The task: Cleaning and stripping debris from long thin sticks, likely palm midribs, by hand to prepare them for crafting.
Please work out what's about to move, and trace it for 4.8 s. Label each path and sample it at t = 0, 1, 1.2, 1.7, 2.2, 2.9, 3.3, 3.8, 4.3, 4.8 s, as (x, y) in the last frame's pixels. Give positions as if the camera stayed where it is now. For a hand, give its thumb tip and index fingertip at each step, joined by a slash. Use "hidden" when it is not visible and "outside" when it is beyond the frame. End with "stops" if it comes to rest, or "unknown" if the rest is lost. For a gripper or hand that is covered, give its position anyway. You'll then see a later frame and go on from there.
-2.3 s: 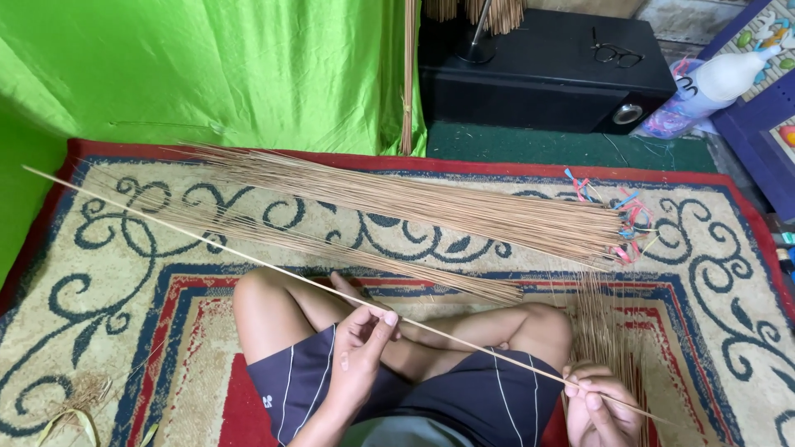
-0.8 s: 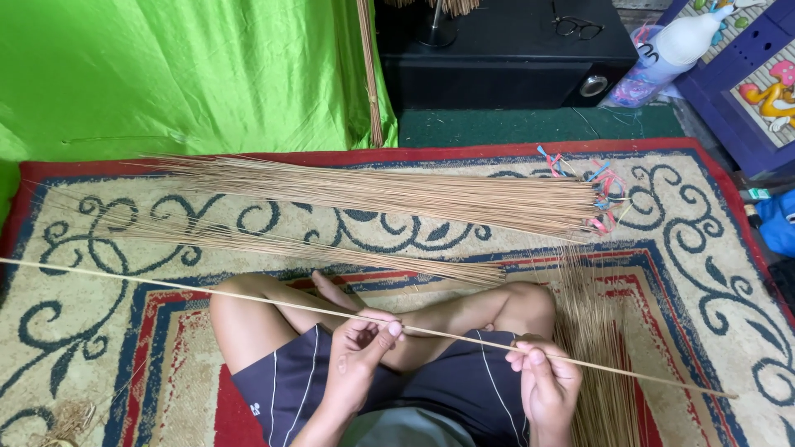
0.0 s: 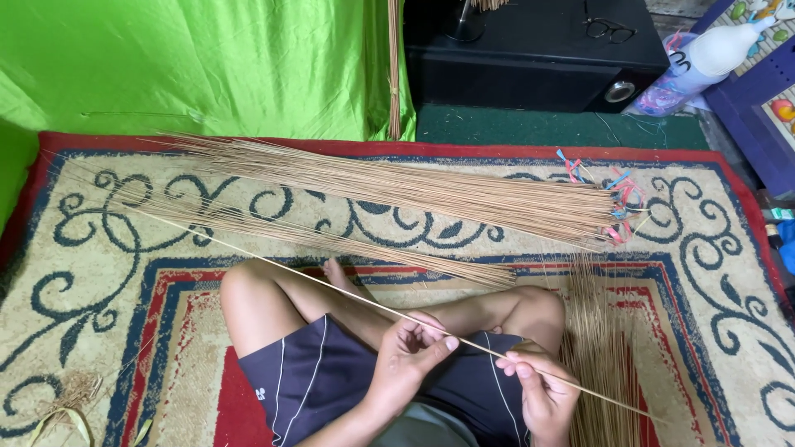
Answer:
long thin palm midrib stick: (385, 309) (396, 318) (396, 319) (376, 325) (386, 314) (389, 307) (379, 304) (375, 295) (399, 296) (408, 272)
left hand: (452, 341)/(444, 330) (462, 354)/(463, 347) (457, 346)/(460, 344) (456, 353)/(463, 352) (423, 326)/(438, 338) (414, 326)/(421, 345) (395, 312)/(412, 303) (399, 309)/(411, 299) (342, 291)/(363, 296) (392, 310)/(402, 325)
right hand: (519, 364)/(509, 352) (526, 362)/(514, 351) (521, 364)/(510, 354) (523, 365)/(511, 354) (548, 358)/(535, 347) (594, 353)/(581, 347) (638, 352)/(619, 346) (586, 343)/(575, 335) (600, 356)/(588, 346) (606, 350)/(594, 340)

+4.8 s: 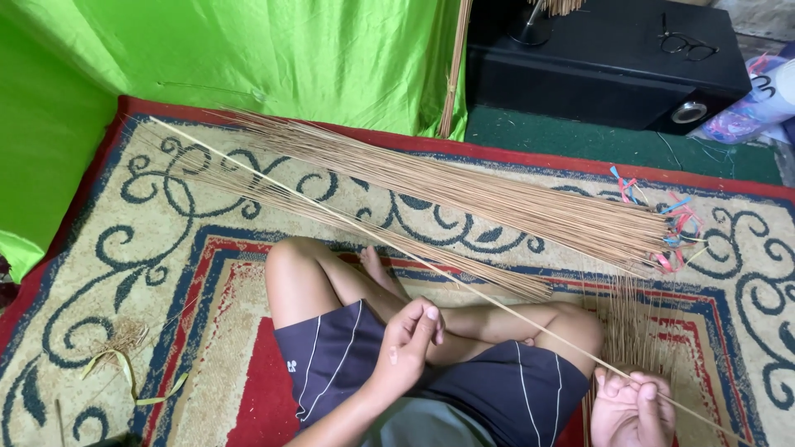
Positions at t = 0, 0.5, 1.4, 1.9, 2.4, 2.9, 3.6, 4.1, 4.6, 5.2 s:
long thin palm midrib stick: (447, 276) (450, 300) (444, 313) (437, 315) (426, 309) (389, 284) (395, 294) (377, 288) (365, 286) (362, 287)
left hand: (431, 309)/(438, 326) (411, 299)/(409, 268) (397, 295)/(406, 292) (401, 299)/(412, 303) (406, 298)/(416, 302) (395, 287)/(405, 285) (385, 285)/(398, 292) (405, 299)/(411, 297) (419, 305)/(427, 311) (419, 309)/(426, 311)
right hand: (650, 389)/(638, 376) (643, 399)/(631, 385) (629, 392)/(612, 377) (594, 381)/(574, 371) (603, 383)/(579, 375) (601, 368)/(578, 353) (639, 398)/(612, 368) (613, 383)/(587, 366) (645, 391)/(630, 375) (622, 387)/(606, 376)

